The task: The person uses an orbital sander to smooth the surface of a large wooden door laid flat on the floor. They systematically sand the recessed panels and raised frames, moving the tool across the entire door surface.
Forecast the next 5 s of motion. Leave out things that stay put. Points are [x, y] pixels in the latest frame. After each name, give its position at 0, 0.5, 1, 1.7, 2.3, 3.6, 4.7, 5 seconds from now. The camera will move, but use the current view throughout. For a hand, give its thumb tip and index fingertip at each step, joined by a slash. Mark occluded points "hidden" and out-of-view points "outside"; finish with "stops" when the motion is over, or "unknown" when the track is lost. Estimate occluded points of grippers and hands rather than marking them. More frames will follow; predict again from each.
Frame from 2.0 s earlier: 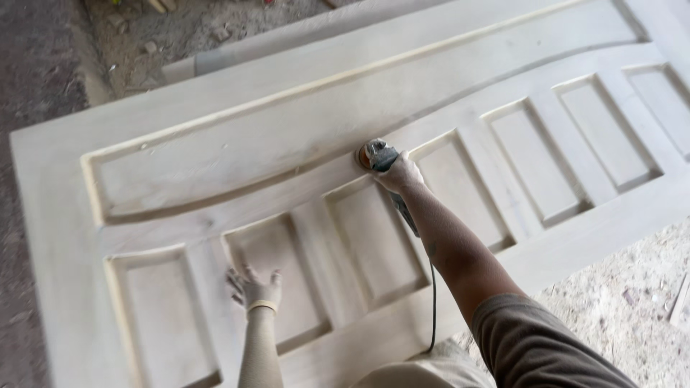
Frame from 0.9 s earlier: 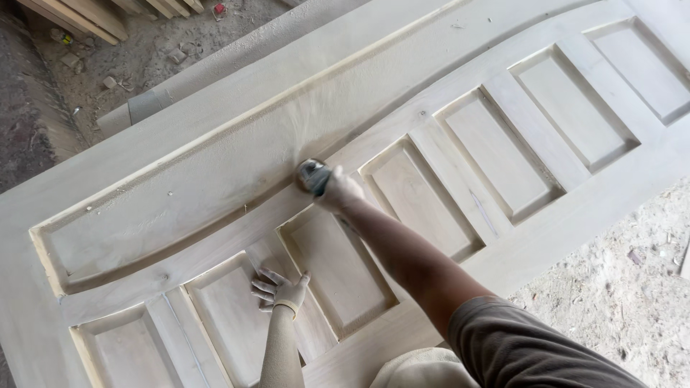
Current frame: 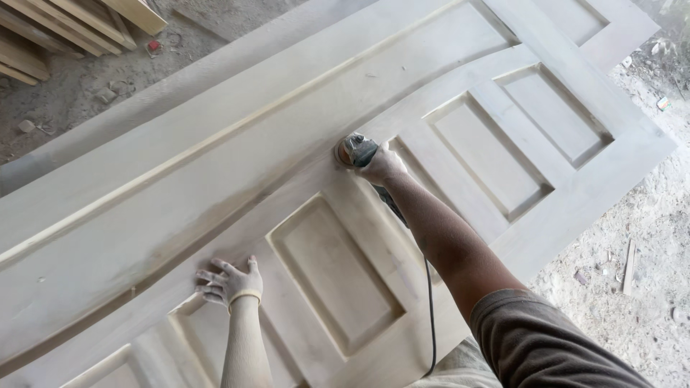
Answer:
teal corded disc sander: [369, 162] [425, 105] [499, 68] [533, 58] [439, 122] [216, 314] outside [81, 378]
left hand: [251, 260]/[212, 263] [333, 181]/[287, 200] [338, 175]/[291, 195] [339, 174]/[294, 194] [367, 192]/[340, 176] outside outside outside
right hand: [355, 174]/[383, 151] [422, 117]/[436, 101] [490, 76]/[510, 64] [523, 56]/[553, 51] [427, 131]/[450, 111] [208, 336]/[224, 291] outside outside/[80, 349]

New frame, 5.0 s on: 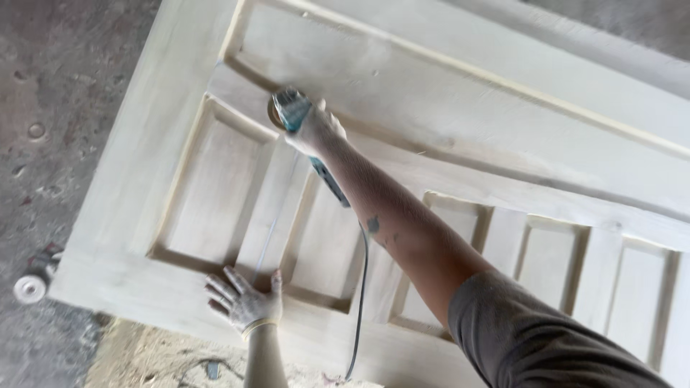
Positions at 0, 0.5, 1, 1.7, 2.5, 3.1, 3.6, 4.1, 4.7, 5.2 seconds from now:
teal corded disc sander: [302, 127] [430, 177] [544, 196] outside outside outside outside outside outside outside
left hand: [276, 269]/[221, 264] [264, 259]/[210, 255] [342, 205]/[302, 208] [505, 247]/[461, 220] [512, 231]/[469, 201] [516, 257]/[498, 220] [537, 331]/[514, 302] outside/[630, 371] outside/[621, 379] outside
right hand: [281, 133]/[317, 106] [418, 188]/[447, 169] [532, 199]/[561, 194] outside outside outside outside outside outside outside

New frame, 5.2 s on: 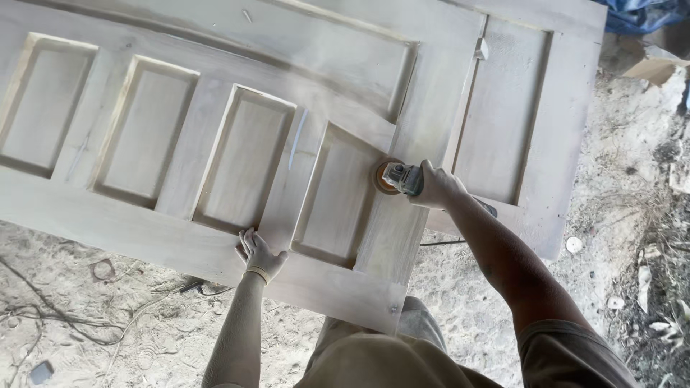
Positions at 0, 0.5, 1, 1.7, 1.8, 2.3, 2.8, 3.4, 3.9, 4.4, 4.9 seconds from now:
teal corded disc sander: [417, 183] [419, 200] [412, 218] [389, 247] [388, 254] [415, 163] [431, 87] [423, 155] [393, 277] [405, 213] [439, 89]
left hand: [286, 256]/[249, 234] [339, 256]/[315, 243] [372, 283]/[332, 273] [351, 278]/[331, 267] [352, 276]/[331, 265] [386, 258]/[349, 252] [404, 246]/[355, 245] [373, 256]/[338, 242] [318, 268]/[317, 264] [359, 260]/[322, 251] [370, 265]/[328, 250]
right hand: [410, 206]/[423, 178] [416, 217]/[427, 187] [416, 239]/[413, 203] [398, 268]/[395, 231] [398, 268]/[393, 233] [413, 181]/[427, 152] [425, 103]/[442, 76] [422, 171]/[434, 142] [392, 295]/[402, 260] [404, 232]/[415, 203] [431, 107]/[454, 75]

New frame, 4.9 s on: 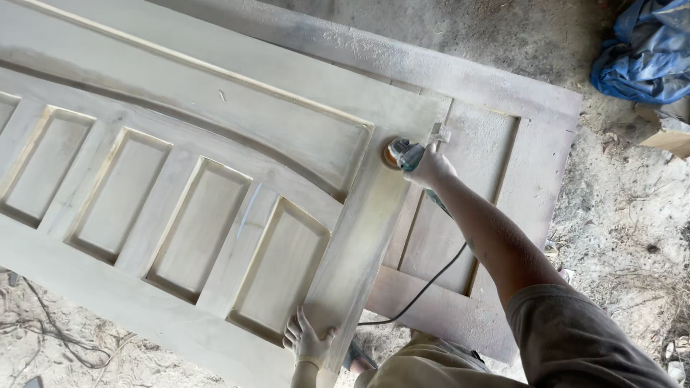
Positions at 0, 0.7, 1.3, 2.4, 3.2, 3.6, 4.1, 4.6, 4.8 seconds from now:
teal corded disc sander: [415, 162] [399, 243] [340, 384] [431, 157] [352, 300] [310, 384] [357, 277] [414, 168] [417, 156]
left hand: [337, 332]/[296, 307] [314, 325]/[292, 306] [279, 325]/[292, 312] [335, 367]/[296, 332] [290, 342]/[291, 314] [231, 333]/[268, 319] [299, 335]/[273, 307] [314, 355]/[282, 324] [317, 359]/[288, 334]
right hand: [405, 178]/[432, 149] [394, 260]/[417, 234] outside/[354, 366] [417, 165]/[442, 144] [353, 321]/[369, 290] outside/[322, 369] [351, 298]/[377, 268] [403, 178]/[433, 162] [404, 166]/[435, 149]

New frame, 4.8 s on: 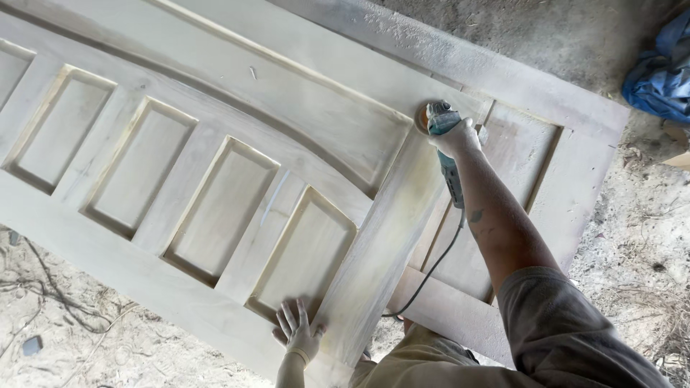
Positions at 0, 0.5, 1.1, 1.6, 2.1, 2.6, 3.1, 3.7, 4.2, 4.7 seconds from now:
teal corded disc sander: [445, 134] [392, 222] [345, 317] [369, 273] [439, 158] [448, 191] [376, 283] [367, 309] [458, 162] [408, 162]
left hand: [323, 324]/[298, 298] [315, 298]/[301, 277] [278, 306]/[271, 281] [304, 312]/[257, 291] [315, 324]/[267, 302] [305, 328]/[262, 310] [294, 296]/[258, 279] [294, 321]/[249, 287] [299, 339]/[255, 304] [308, 331]/[264, 304]
right hand: [429, 144]/[464, 128] [387, 240]/[411, 219] [339, 342]/[360, 308] [364, 295]/[387, 266] [427, 170]/[459, 152] [435, 200]/[468, 182] [366, 306]/[392, 276] [359, 331]/[382, 300] [441, 172]/[481, 154] [400, 179]/[421, 149]

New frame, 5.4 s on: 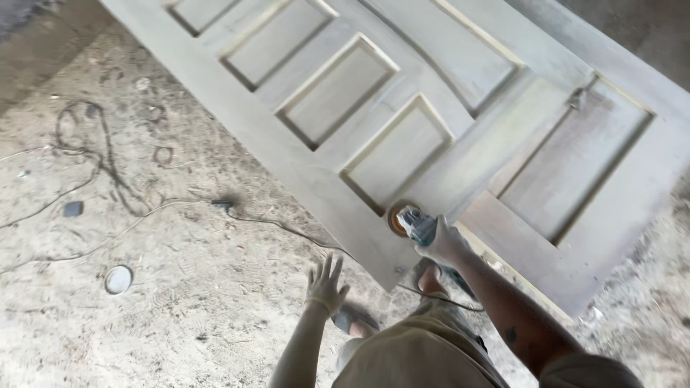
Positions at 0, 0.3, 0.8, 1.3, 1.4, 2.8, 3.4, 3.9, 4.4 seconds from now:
teal corded disc sander: [426, 234] [416, 256] [442, 240] [373, 228] [352, 219] outside outside outside outside
left hand: [348, 285]/[338, 259] outside outside outside outside outside outside/[31, 6] outside outside
right hand: [417, 250]/[437, 222] [400, 269]/[415, 239] [421, 241]/[437, 221] [354, 234]/[373, 211] [331, 224]/[353, 198] outside outside outside outside

